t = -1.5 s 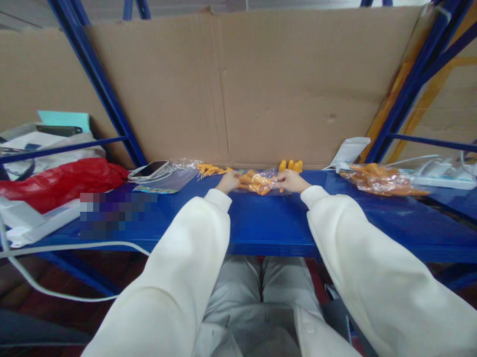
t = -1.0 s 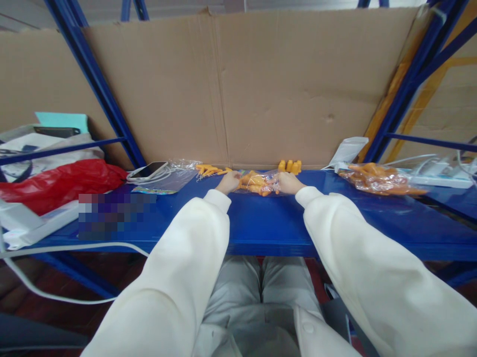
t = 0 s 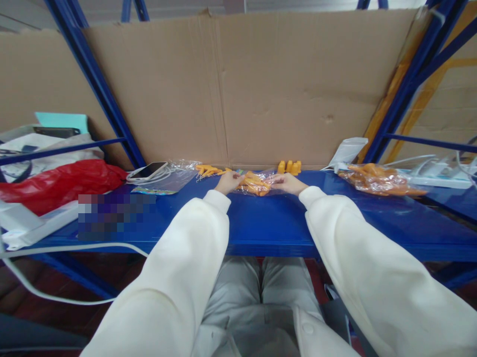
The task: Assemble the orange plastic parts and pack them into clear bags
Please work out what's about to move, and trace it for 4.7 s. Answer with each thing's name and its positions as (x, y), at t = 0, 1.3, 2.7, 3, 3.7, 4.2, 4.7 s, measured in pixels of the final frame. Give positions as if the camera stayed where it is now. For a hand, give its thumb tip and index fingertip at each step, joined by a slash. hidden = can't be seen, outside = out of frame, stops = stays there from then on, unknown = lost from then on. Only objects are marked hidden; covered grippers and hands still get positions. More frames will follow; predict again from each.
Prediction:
clear bag of orange parts: (256, 183) (256, 185) (255, 196) (256, 197) (263, 198) stops
left hand: (243, 176)/(242, 179) (246, 176)/(248, 177) (254, 172)/(254, 175) (243, 180)/(241, 175) (248, 177)/(247, 180) (247, 181)/(245, 179) (249, 183)/(245, 180)
right hand: (265, 189)/(265, 186) (264, 186)/(261, 185) (278, 176)/(278, 178) unknown

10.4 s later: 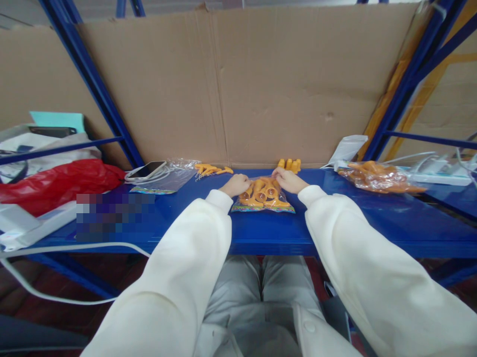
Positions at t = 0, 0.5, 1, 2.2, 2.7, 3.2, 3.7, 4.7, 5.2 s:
left hand: (247, 182)/(250, 187) (256, 180)/(261, 180) (259, 180)/(263, 176) (260, 181)/(265, 182) (262, 183)/(266, 182) (262, 178)/(264, 180) (261, 178)/(264, 178) (250, 172)/(255, 176) (254, 176)/(258, 178)
right hand: (274, 175)/(268, 176) (272, 178)/(262, 179) (270, 180)/(260, 181) (266, 182)/(259, 181) (269, 180)/(267, 185) (269, 177)/(270, 170) (270, 177)/(270, 180) (279, 170)/(277, 175) (277, 172)/(272, 162)

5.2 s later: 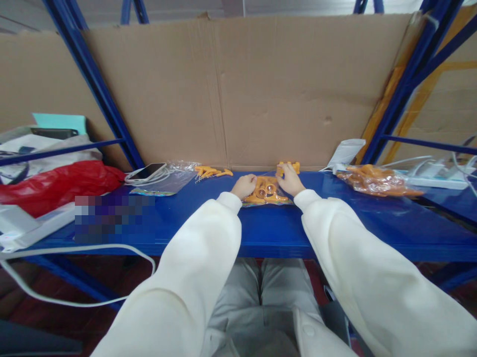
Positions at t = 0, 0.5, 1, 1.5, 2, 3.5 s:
clear bag of orange parts: (266, 190) (266, 190) (265, 192) (265, 197) (266, 198) (266, 208)
left hand: (254, 178)/(258, 181) (253, 179)/(257, 180) (256, 179)/(258, 180) (260, 180)/(260, 183) (263, 184)/(267, 185) (263, 180)/(262, 189)
right hand: (276, 174)/(272, 165) (278, 175)/(272, 175) (276, 182)/(273, 184) (264, 180)/(264, 179) (275, 169)/(272, 182) (262, 190)/(270, 188)

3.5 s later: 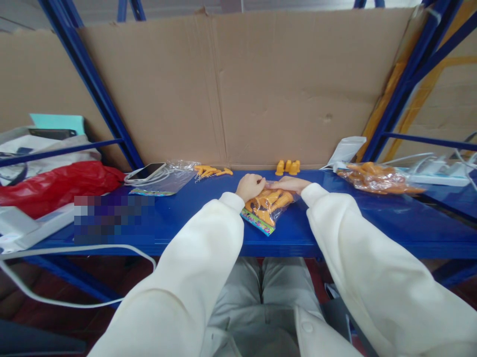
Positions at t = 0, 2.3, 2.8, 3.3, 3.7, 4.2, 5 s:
clear bag of orange parts: (267, 206) hidden (371, 166) (371, 165) (371, 165) stops
left hand: (263, 178)/(263, 188) (246, 166)/(253, 169) (248, 167)/(255, 171) (249, 169)/(256, 174) (249, 170)/(256, 174) (251, 176)/(255, 178) (217, 182)/(208, 173)

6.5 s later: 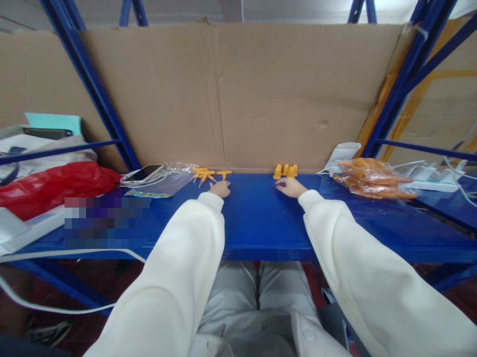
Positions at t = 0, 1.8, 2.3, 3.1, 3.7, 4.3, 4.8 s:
orange T-handle corkscrew: (224, 175) (233, 181) (241, 184) (246, 185) stops
left hand: (225, 190)/(232, 182) (238, 186)/(246, 182) (236, 187)/(242, 179) (242, 186)/(244, 185) (243, 187)/(246, 186) (244, 187)/(246, 186) (243, 187)/(245, 182)
right hand: (277, 186)/(272, 184) (277, 186)/(272, 186) (278, 185)/(274, 185) (276, 177)/(272, 167) (279, 175)/(274, 171) (278, 177)/(278, 169) (275, 184)/(276, 180)

